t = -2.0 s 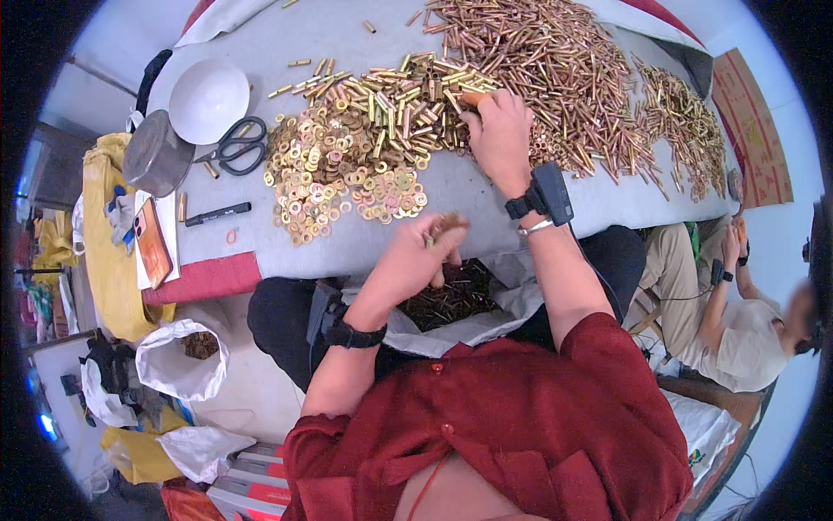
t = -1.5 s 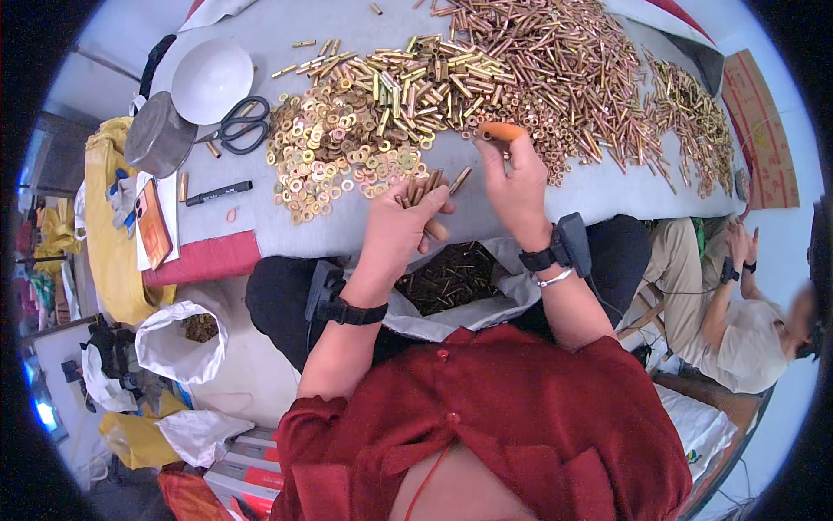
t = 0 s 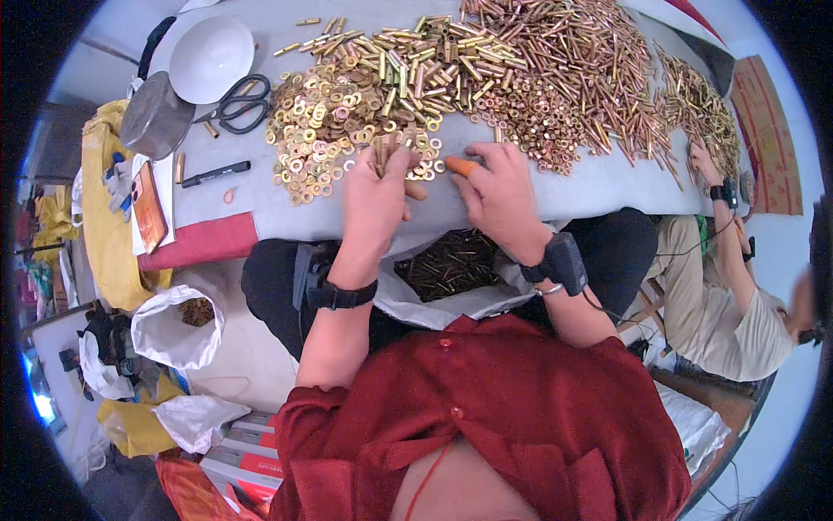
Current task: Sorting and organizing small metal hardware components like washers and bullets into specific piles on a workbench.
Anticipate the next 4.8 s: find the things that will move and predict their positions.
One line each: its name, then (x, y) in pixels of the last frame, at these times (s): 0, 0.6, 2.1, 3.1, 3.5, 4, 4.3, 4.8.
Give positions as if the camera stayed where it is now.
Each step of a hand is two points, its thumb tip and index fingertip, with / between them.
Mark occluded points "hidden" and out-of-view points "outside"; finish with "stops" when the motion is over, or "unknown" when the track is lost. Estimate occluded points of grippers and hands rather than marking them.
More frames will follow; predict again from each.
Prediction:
bunch of brass-colored bolts: (387, 154) (411, 161) (433, 173) (448, 180) (450, 180) (455, 180) (439, 174) (429, 166)
brass sleeve tube: hidden (439, 151) (459, 171) (477, 181) (475, 186) (468, 182) (465, 171) (457, 163)
left hand: (405, 150)/(408, 156) (434, 158)/(436, 157) (455, 176)/(453, 176) (470, 188)/(467, 187) (471, 188)/(467, 185) (468, 190)/(461, 185) (462, 179)/(461, 178) (451, 168)/(454, 164)
right hand: (465, 179)/(458, 162) (478, 160)/(481, 151) (488, 159)/(487, 155) (492, 179)/(485, 161) (492, 185)/(484, 168) (488, 179)/(487, 172) (476, 157)/(469, 160) (549, 148)/(495, 152)

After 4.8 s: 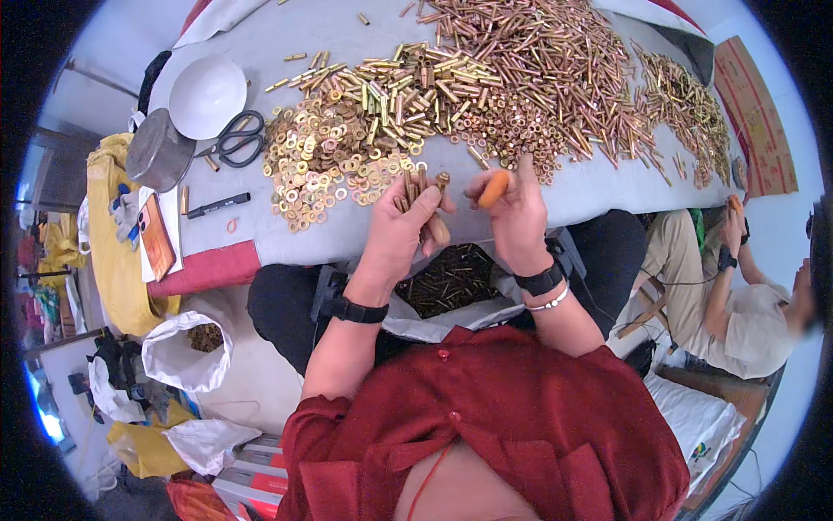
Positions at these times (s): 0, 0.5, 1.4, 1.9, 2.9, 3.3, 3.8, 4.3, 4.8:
bunch of brass-colored bolts: (413, 189) (435, 216) (391, 189) (407, 198) (400, 191) (416, 196) (422, 196) (430, 196) (418, 198)
brass sleeve tube: (476, 156) (471, 158) (417, 177) (436, 192) (422, 182) (438, 194) stops
left hand: (434, 189)/(437, 185) (457, 228)/(455, 223) (414, 188)/(415, 187) (430, 199)/(431, 197) (423, 187)/(421, 188) (439, 199)/(434, 201) (435, 195)/(432, 193) stops
right hand: (526, 160)/(475, 170) (476, 169)/(478, 149) (443, 188)/(444, 173) (455, 187)/(458, 183) (449, 165)/(455, 162) (453, 188)/(451, 176) (452, 180)/(455, 171) (453, 187)/(457, 179) (455, 182)/(449, 172)

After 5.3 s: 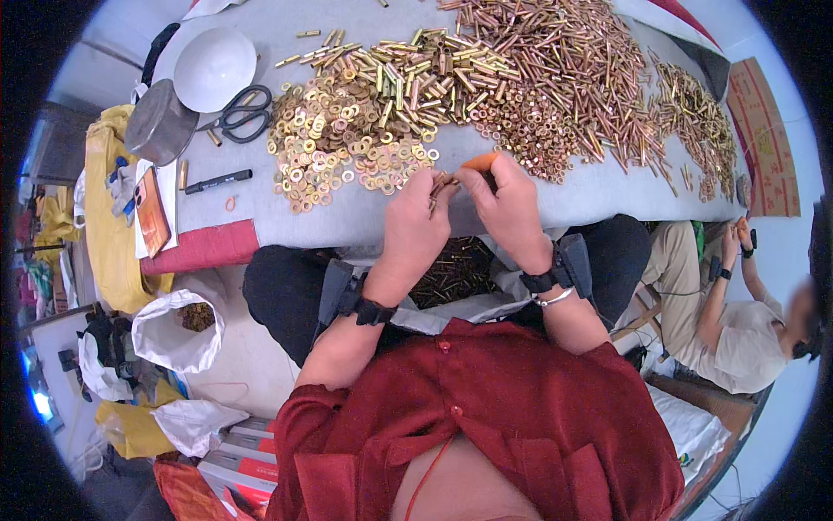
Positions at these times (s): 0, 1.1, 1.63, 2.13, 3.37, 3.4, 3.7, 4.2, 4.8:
bunch of brass-colored bolts: (439, 188) (430, 187) (437, 191) (420, 188) (415, 187) (416, 192) (442, 218) (408, 190) (398, 170)
left hand: (448, 186)/(443, 180) (454, 186)/(448, 191) (452, 190)/(447, 185) (453, 185)/(453, 184) (442, 176)/(443, 175) (444, 177)/(445, 177) (466, 228)/(465, 230) (419, 173)/(430, 163) (413, 168)/(416, 173)
right hand: (467, 174)/(471, 168) (475, 180)/(469, 162) (468, 173)/(474, 169) (494, 158)/(459, 157) (510, 150)/(464, 160) (504, 150)/(458, 166) (432, 114)/(444, 95) (447, 142)/(440, 126) (408, 59)/(419, 36)

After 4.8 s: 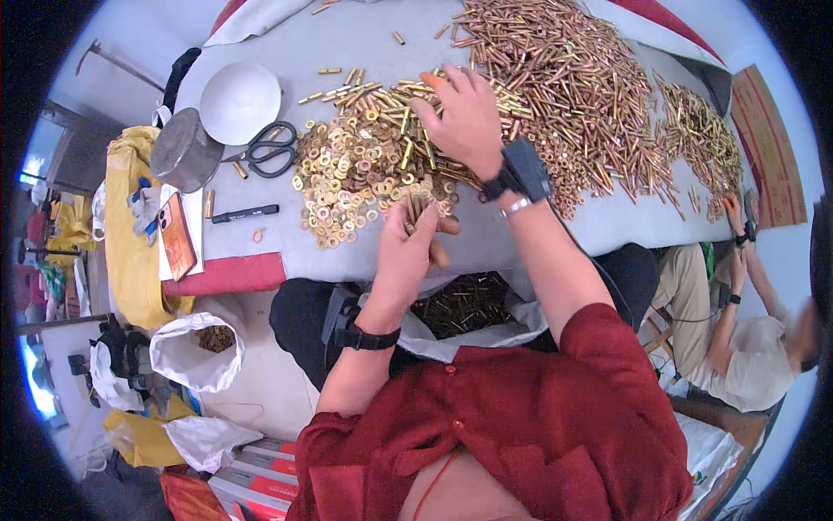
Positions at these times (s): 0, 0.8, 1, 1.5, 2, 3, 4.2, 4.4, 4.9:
bunch of brass-colored bolts: (416, 207) (405, 203) (406, 200) (403, 201) (413, 208) (430, 217) stops
brass sleeve tube: hidden hidden hidden (447, 227) (448, 227) (456, 207) (454, 211) (457, 214) (460, 214)
left hand: (431, 205)/(433, 210) (425, 199)/(429, 202) (423, 197)/(424, 198) (421, 194)/(425, 199) (436, 204)/(433, 206) (451, 216)/(453, 216) (451, 218)/(450, 220) (461, 224)/(459, 225) (457, 218)/(457, 217)
right hand: (424, 99)/(433, 76) (471, 150)/(477, 127) (500, 201)/(503, 191) (458, 232)/(460, 214) (470, 230)/(470, 215) (478, 220)/(480, 194) (469, 211)/(471, 203) (477, 226)/(478, 211) (513, 195)/(515, 186)

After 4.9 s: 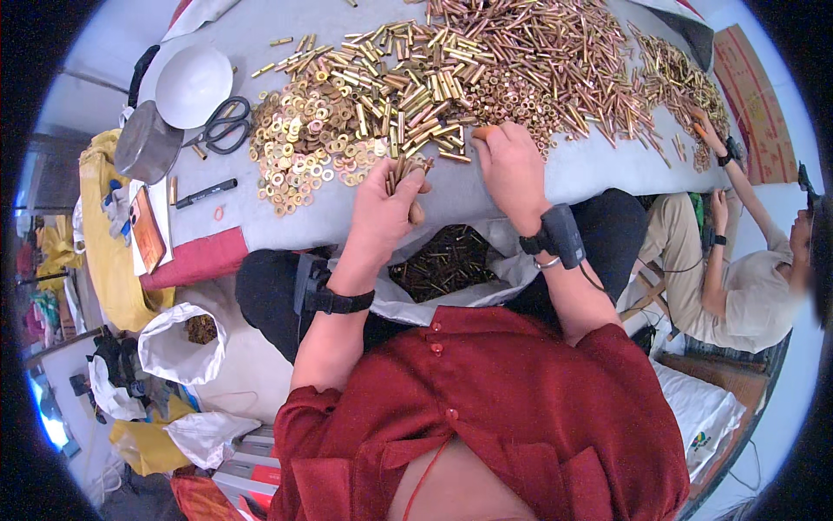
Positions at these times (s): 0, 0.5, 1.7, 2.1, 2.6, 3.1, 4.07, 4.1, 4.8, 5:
bunch of brass-colored bolts: (400, 173) (412, 173) (395, 170) (432, 202) (422, 188) (388, 173) (407, 175) stops
brass sleeve tube: (454, 158) (454, 158) (454, 158) (453, 154) (455, 159) (411, 159) (429, 175) (430, 177) (423, 165) (428, 172)
left hand: (421, 170)/(421, 170) (432, 174)/(427, 171) (418, 163)/(421, 156) (447, 204)/(445, 201) (441, 187)/(444, 191) (411, 166)/(417, 174) (426, 173)/(428, 180) (427, 173)/(428, 180) (418, 165)/(421, 170) (424, 173)/(423, 175)
right hand: (482, 145)/(483, 134) (453, 165)/(458, 157) (508, 145)/(452, 151) (465, 166)/(471, 150) (457, 168)/(461, 152) (454, 157)/(461, 147) (439, 176)/(447, 165) (440, 179)/(448, 168) (474, 135)/(485, 131) (448, 161)/(455, 155)

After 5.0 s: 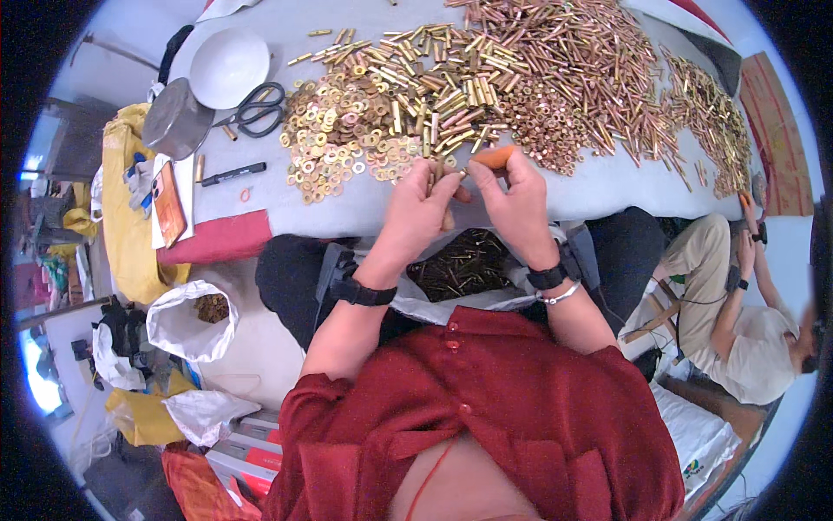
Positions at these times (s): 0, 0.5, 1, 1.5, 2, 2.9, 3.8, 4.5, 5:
bunch of brass-colored bolts: (433, 180) (451, 180) (458, 177) (475, 178) (469, 178) (466, 186) (459, 194) hidden hidden
brass sleeve tube: (459, 176) (472, 181) (474, 177) (481, 178) (487, 179) (490, 187) hidden hidden hidden
brass sleeve tube: hidden hidden hidden hidden hidden (481, 146) (497, 168) hidden hidden
left hand: (456, 176)/(454, 178) (469, 182)/(466, 184) (469, 180)/(464, 177) (474, 181)/(470, 173) (479, 183)/(472, 174) (481, 184)/(480, 188) (479, 194)/(478, 198) (483, 264)/(478, 265) (509, 265)/(508, 276)
right hand: (480, 166)/(487, 162) (488, 178)/(484, 163) (490, 176)/(489, 163) (499, 179)/(499, 168) (504, 177)/(497, 160) (549, 152)/(499, 164) (508, 170)/(503, 151) (508, 236)/(499, 220) (500, 231)/(487, 214)

